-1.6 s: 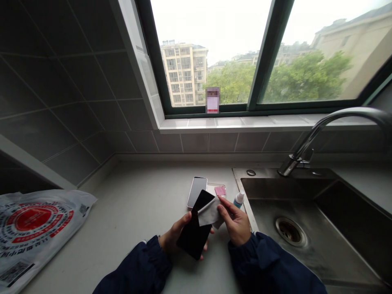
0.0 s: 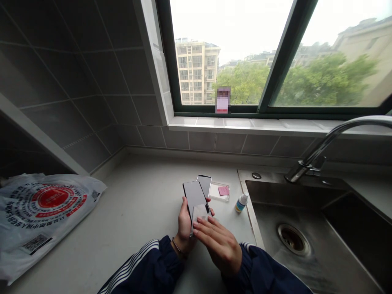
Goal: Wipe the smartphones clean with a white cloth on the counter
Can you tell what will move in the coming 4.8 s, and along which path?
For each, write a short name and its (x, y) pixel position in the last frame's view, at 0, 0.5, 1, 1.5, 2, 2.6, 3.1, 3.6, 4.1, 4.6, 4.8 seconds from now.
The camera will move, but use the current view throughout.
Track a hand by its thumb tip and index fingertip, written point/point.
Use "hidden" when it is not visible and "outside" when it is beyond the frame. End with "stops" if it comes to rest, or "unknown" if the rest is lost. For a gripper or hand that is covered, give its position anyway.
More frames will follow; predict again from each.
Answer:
white cloth: (200, 216) (202, 213) (206, 212) (208, 210) (203, 213) (203, 213) (201, 207) (204, 207) (207, 220) (210, 234) (210, 241)
left hand: (187, 195)/(209, 201) (186, 196)/(202, 193) (185, 196)/(200, 192) (184, 195)/(201, 192) (187, 196)/(206, 195) (186, 197)/(205, 195) (186, 196)/(207, 195) (195, 200)/(208, 195) (194, 197)/(193, 184) (187, 195)/(201, 188) (184, 195)/(198, 187)
right hand: (206, 240)/(193, 231) (209, 231)/(198, 224) (209, 226)/(199, 223) (210, 225)/(201, 221) (204, 228)/(197, 223) (208, 227)/(199, 221) (207, 232)/(198, 215) (205, 231)/(199, 212) (214, 220)/(212, 205) (210, 216)/(204, 212) (203, 228)/(199, 230)

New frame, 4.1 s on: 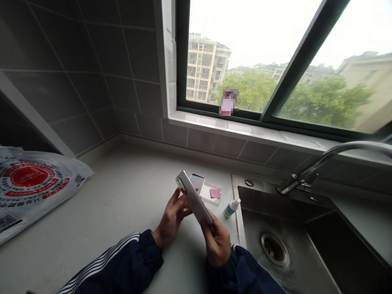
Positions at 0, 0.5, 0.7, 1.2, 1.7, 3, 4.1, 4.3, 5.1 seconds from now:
white smartphone with oval camera module: (195, 200) (187, 203) (185, 207) (186, 212) (191, 228) (193, 226) (192, 227) (191, 230) (190, 222)
white cloth: (195, 222) (196, 236) (195, 243) (199, 257) (202, 203) (196, 210) (193, 212) (199, 201) (188, 224)
left hand: (185, 196)/(187, 182) (179, 193)/(193, 188) (175, 193)/(191, 186) (178, 193)/(200, 192) (191, 204)/(213, 221) (189, 203)/(208, 213) (184, 200)/(207, 215) (183, 201)/(202, 204) (182, 197)/(205, 216)
right hand: (203, 222)/(202, 207) (198, 218)/(193, 213) (190, 229)/(185, 230) (206, 246)/(201, 248) (210, 219)/(201, 202) (182, 264)/(183, 225) (178, 262)/(181, 225) (186, 234)/(188, 207) (176, 281)/(177, 243)

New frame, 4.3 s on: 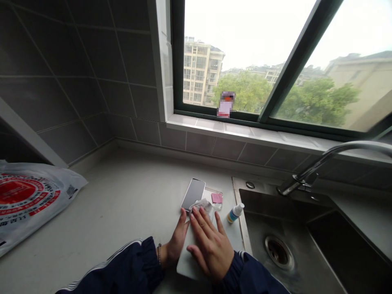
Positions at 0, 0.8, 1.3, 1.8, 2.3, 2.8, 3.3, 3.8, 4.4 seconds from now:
white smartphone with oval camera module: (194, 241) (193, 232) (193, 232) (198, 239) (197, 240) (195, 236) (195, 241) (196, 243) (194, 239)
white cloth: (202, 209) (191, 235) (191, 242) (197, 218) (202, 211) (201, 223) (200, 215) (211, 217) (196, 223)
left hand: (184, 209)/(205, 211) (183, 205)/(208, 225) (184, 206)/(213, 226) (186, 211)/(211, 219) (187, 214)/(210, 214) (187, 209)/(210, 213) (189, 213)/(213, 220) (192, 214)/(214, 218) (189, 212)/(213, 226)
right hand: (189, 246)/(191, 216) outside/(181, 257) outside/(179, 268) (188, 273)/(191, 229) (194, 254)/(197, 219) (196, 260)/(194, 230) (193, 262)/(193, 228) (204, 244)/(206, 217) (187, 279)/(188, 237)

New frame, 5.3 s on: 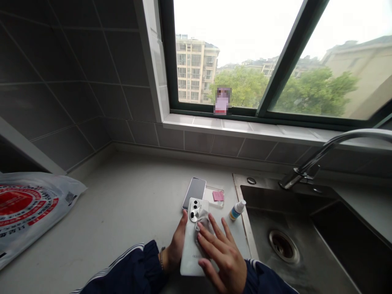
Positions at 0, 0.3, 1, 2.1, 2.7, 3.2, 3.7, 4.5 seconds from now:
white smartphone with oval camera module: (195, 235) (195, 232) (199, 244) (193, 231) (191, 231) (192, 233) (194, 233) (199, 249)
white cloth: (203, 225) (192, 244) (210, 214) (191, 244) (198, 236) (203, 244) (192, 254) (210, 219)
left hand: (188, 210)/(211, 212) (187, 209)/(210, 217) (193, 220)/(217, 222) (185, 205)/(210, 221) (184, 204)/(212, 214) (184, 205)/(213, 218) (186, 207)/(212, 222) (196, 220)/(219, 225)
right hand: (203, 256)/(198, 233) outside/(186, 257) (203, 249)/(205, 219) (188, 291)/(186, 256) (194, 276)/(191, 242) (202, 270)/(197, 256) outside/(189, 271) (206, 245)/(208, 216)

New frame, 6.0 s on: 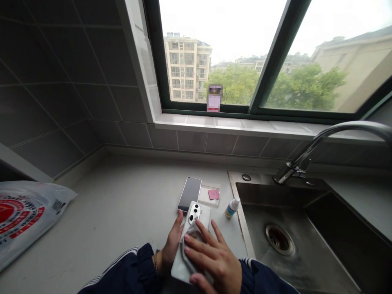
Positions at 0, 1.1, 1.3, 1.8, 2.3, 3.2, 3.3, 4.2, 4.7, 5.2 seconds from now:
white smartphone with oval camera module: (192, 241) (193, 252) (192, 246) (186, 231) (188, 232) (193, 248) (193, 248) (189, 240) (188, 232) (183, 227)
white cloth: (194, 240) (203, 219) (195, 226) (187, 250) (186, 246) (200, 221) (201, 220) (197, 234) (188, 249) (195, 245)
left hand: (187, 211)/(212, 218) (191, 217)/(215, 222) (186, 211)/(213, 220) (177, 205)/(203, 223) (177, 206)/(204, 221) (187, 219)/(211, 220) (188, 220)/(212, 222) (185, 206)/(210, 213) (180, 204)/(207, 224) (175, 203)/(202, 223)
right hand: (191, 281)/(184, 251) (196, 253)/(195, 222) (190, 266)/(187, 234) outside/(180, 268) (182, 293)/(178, 259) (195, 252)/(193, 224) (197, 250)/(194, 223) (195, 260)/(189, 236) (186, 280)/(181, 266) (194, 268)/(188, 261)

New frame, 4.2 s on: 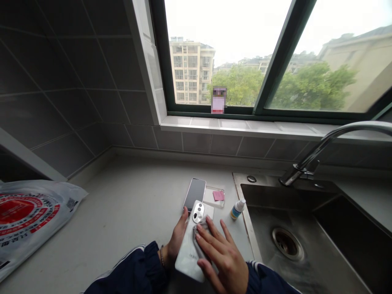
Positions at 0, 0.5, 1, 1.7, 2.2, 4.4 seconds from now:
white smartphone with oval camera module: (195, 239) (194, 232) (189, 227) (193, 228) (201, 226) (218, 205)
white cloth: (203, 234) (195, 248) (201, 244) (214, 260) (215, 258) (223, 240)
left hand: (191, 206)/(216, 214) (186, 205)/(213, 225) (181, 203)/(207, 223) (185, 206)/(209, 220) (191, 210)/(208, 214) (191, 203)/(183, 192)
right hand: (201, 260)/(195, 235) (193, 278)/(188, 265) (201, 267)/(195, 260) (200, 266)/(205, 254) (209, 259)/(209, 251) (220, 217)/(214, 233)

